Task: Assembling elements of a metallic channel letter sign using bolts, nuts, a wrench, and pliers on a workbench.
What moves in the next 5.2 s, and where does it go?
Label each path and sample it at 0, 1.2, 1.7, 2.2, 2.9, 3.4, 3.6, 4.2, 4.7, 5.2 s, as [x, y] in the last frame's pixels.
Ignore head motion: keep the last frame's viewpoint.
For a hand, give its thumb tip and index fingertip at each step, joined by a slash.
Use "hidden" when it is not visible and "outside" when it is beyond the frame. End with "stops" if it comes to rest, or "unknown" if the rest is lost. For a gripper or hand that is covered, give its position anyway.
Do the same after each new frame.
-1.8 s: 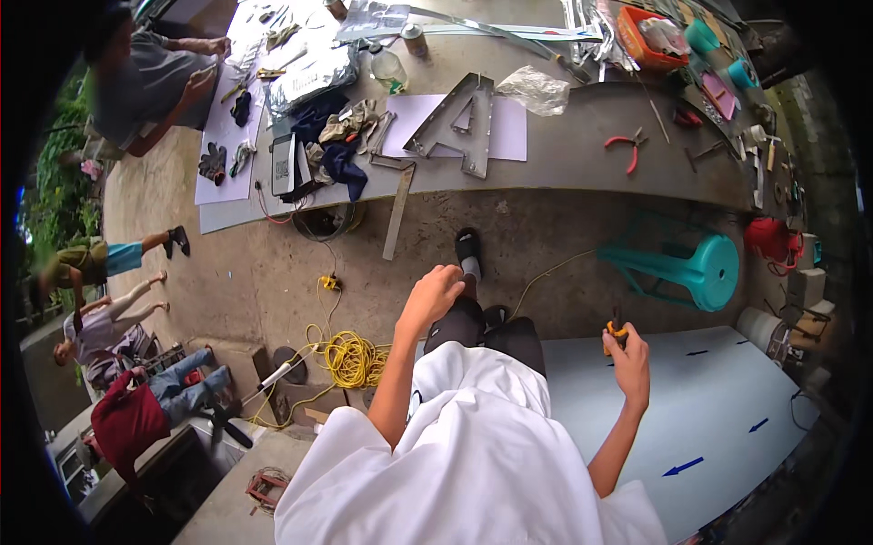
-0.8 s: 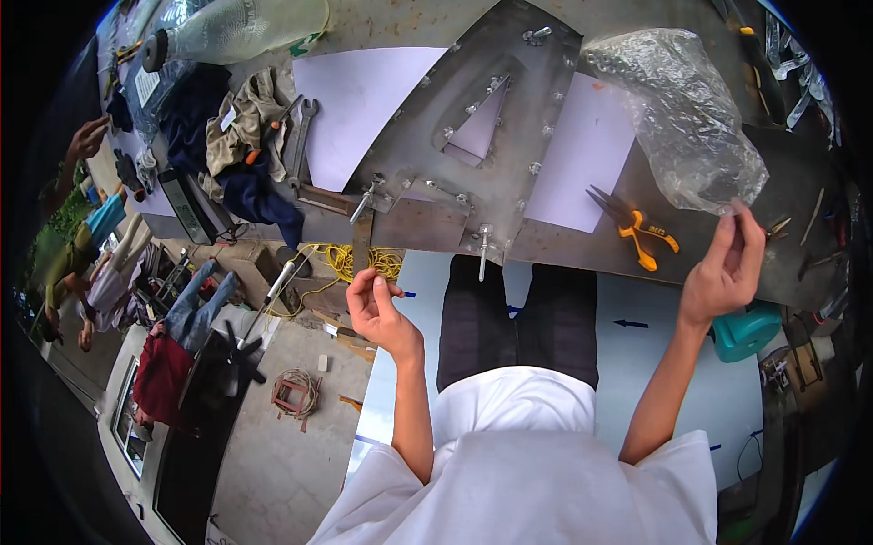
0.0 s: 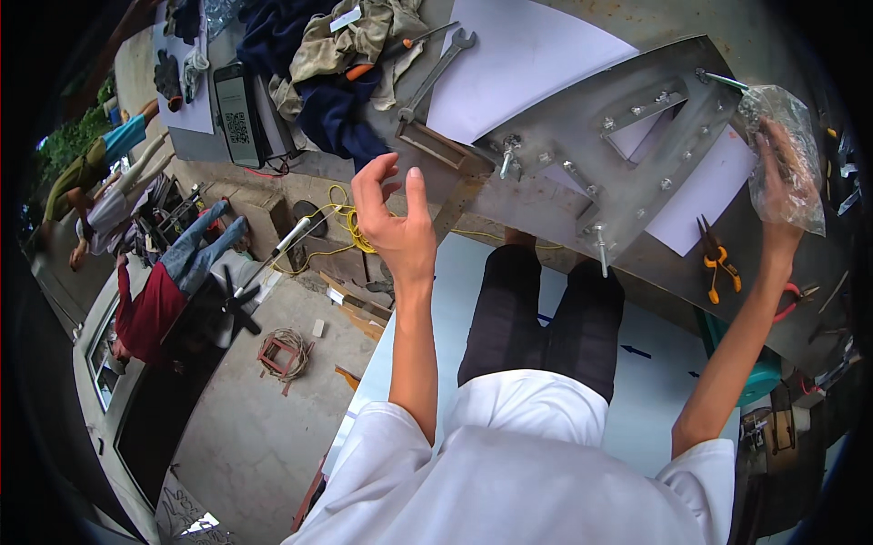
clear plastic bag: [786, 157] [790, 206] hidden hidden [822, 248] stops
rusty metal try square: [457, 202] [476, 243] [494, 217] [489, 219] [575, 124] [651, 53] [653, 52] [673, 47] [672, 52] [671, 62]
small steel nut: hidden hidden hidden hidden hidden [802, 197] [773, 131] hidden hidden hidden
left hand: [414, 172]/[394, 159] [426, 163]/[406, 151] [459, 132]/[434, 114] [442, 145]/[431, 121] [440, 132]/[434, 123] [521, 41]/[501, 54] [527, 31]/[505, 42] [572, 32]/[532, 29] [583, 56]/[538, 27] [597, 87]/[553, 60]
right hand: [771, 153]/[759, 125] [782, 231]/[793, 205] unknown

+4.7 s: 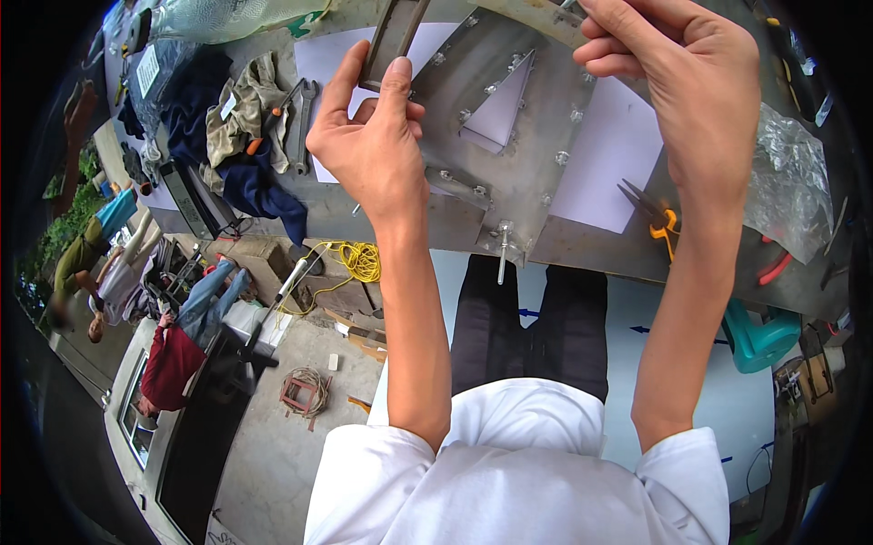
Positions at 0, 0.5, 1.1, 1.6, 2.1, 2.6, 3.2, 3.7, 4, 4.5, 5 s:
rusty metal try square: [498, 5] [505, 18] [507, 17] stops
small steel nut: hidden hidden hidden [654, 22] hidden hidden hidden hidden [607, 10] outside outside
left hand: [409, 61]/[369, 50] [433, 85]/[392, 76] stops
right hand: outside outside outside [670, 25]/outside [605, 28]/outside [603, 47]/outside [594, 60]/[615, 5] [586, 55]/[603, 7] outside outside outside

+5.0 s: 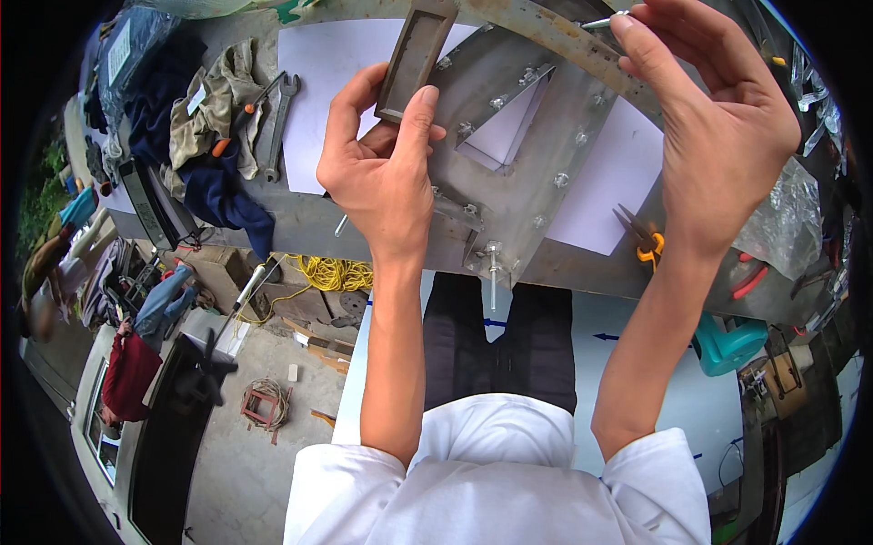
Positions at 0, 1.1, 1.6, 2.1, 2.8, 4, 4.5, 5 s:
right hand: [630, 9]/outside [625, 21]/outside [625, 18]/outside [620, 22]/[627, 6] [617, 23]/outside [615, 15]/outside [608, 12]/outside [606, 11]/outside

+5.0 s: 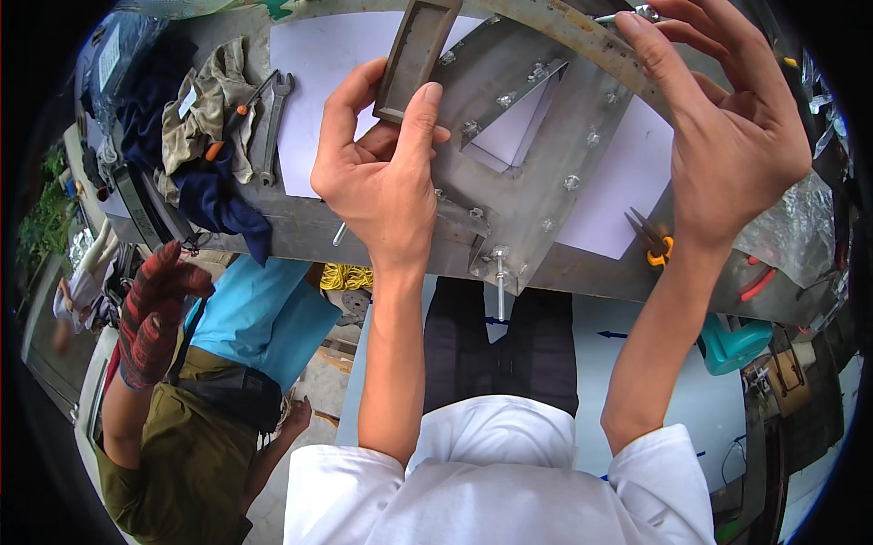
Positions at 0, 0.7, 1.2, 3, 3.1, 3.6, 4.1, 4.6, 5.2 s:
rusty metal try square: [537, 14] [530, 11] [534, 14] [579, 156] stops
small steel nut: [644, 12] [642, 10] hidden [639, 18] [640, 17] [645, 15] [649, 17] [660, 27] hidden
left hand: [433, 90]/[385, 66] [433, 90]/[391, 69] [434, 91]/[387, 70] [436, 110]/[310, 76] [443, 116]/[321, 80] [477, 111]/[427, 75] [572, 83]/[562, 38] [644, 60]/[638, 15] [599, 73]/[596, 37]
right hand: [628, 7]/outside [639, 10]/outside [640, 15]/outside [643, 17]/outside [646, 22]/outside [648, 23]/outside [661, 33]/[674, 18] [670, 35]/[688, 25] [730, 79]/[731, 50]

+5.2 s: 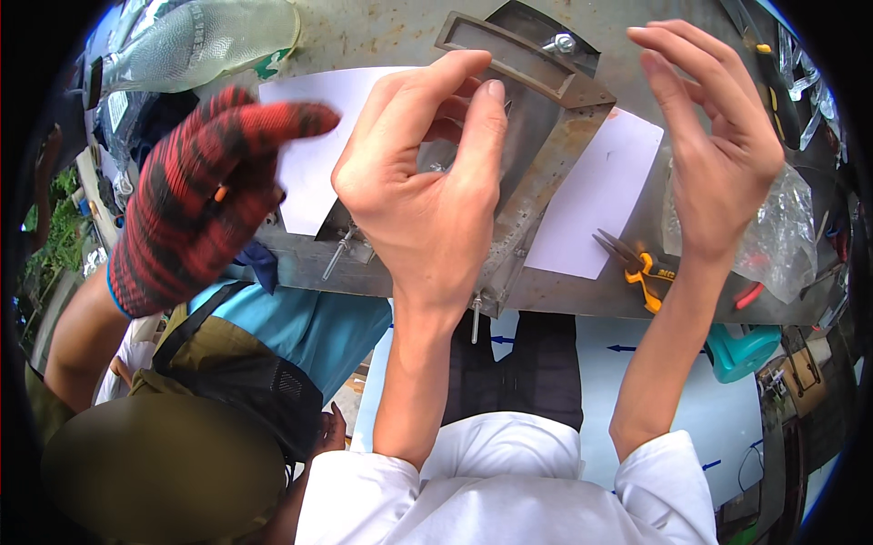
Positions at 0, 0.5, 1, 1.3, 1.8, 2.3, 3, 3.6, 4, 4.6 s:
rusty metal try square: [565, 143] [529, 116] stops
small steel nut: hidden hidden hidden hidden hidden hidden [547, 35] [512, 25] [520, 26] [522, 24]
left hand: [487, 91]/[476, 58] [479, 70]/[475, 31] [483, 88]/[472, 46] [483, 81]/[464, 37] [532, 94]/[451, 4] [581, 123]/[515, 9] [564, 141]/[509, 13] [517, 153]/[472, 27] [519, 162]/[488, 27] [521, 152]/[489, 11]
right hand: [645, 58]/[633, 25] [545, 36]/[548, 28] [550, 31]/[544, 20] [546, 31]/[545, 21] [622, 27]/[621, 4] [611, 31]/[615, 15] [560, 46]/[570, 14] [532, 42]/[530, 5] [541, 43]/[542, 7] [540, 40]/[537, 5]

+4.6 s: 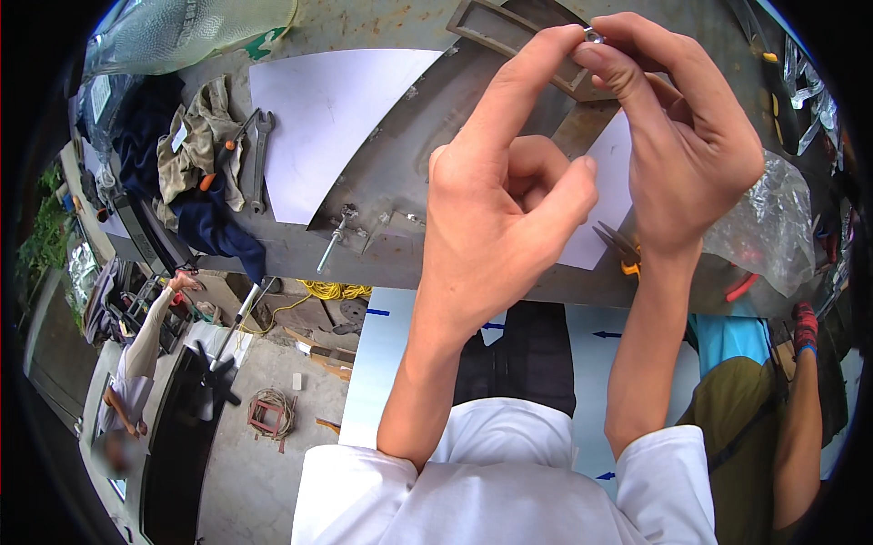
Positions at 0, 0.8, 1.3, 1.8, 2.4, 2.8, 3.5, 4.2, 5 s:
left hand: [577, 168]/[563, 17] [581, 156]/[557, 15] [579, 151]/[557, 15] [571, 141]/[550, 9] [579, 127]/outside [571, 141]/[538, 19] [579, 144]/[545, 29] [580, 125]/[553, 20] [596, 95]/[563, 17]
right hand: [601, 53]/[605, 17] [597, 50]/[605, 8] [605, 58]/[609, 19] [685, 45]/[685, 26] [589, 32]/[582, 20] [578, 19]/[569, 17] [663, 26]/[637, 26] [659, 21]/[652, 26] [658, 18]/[648, 35]

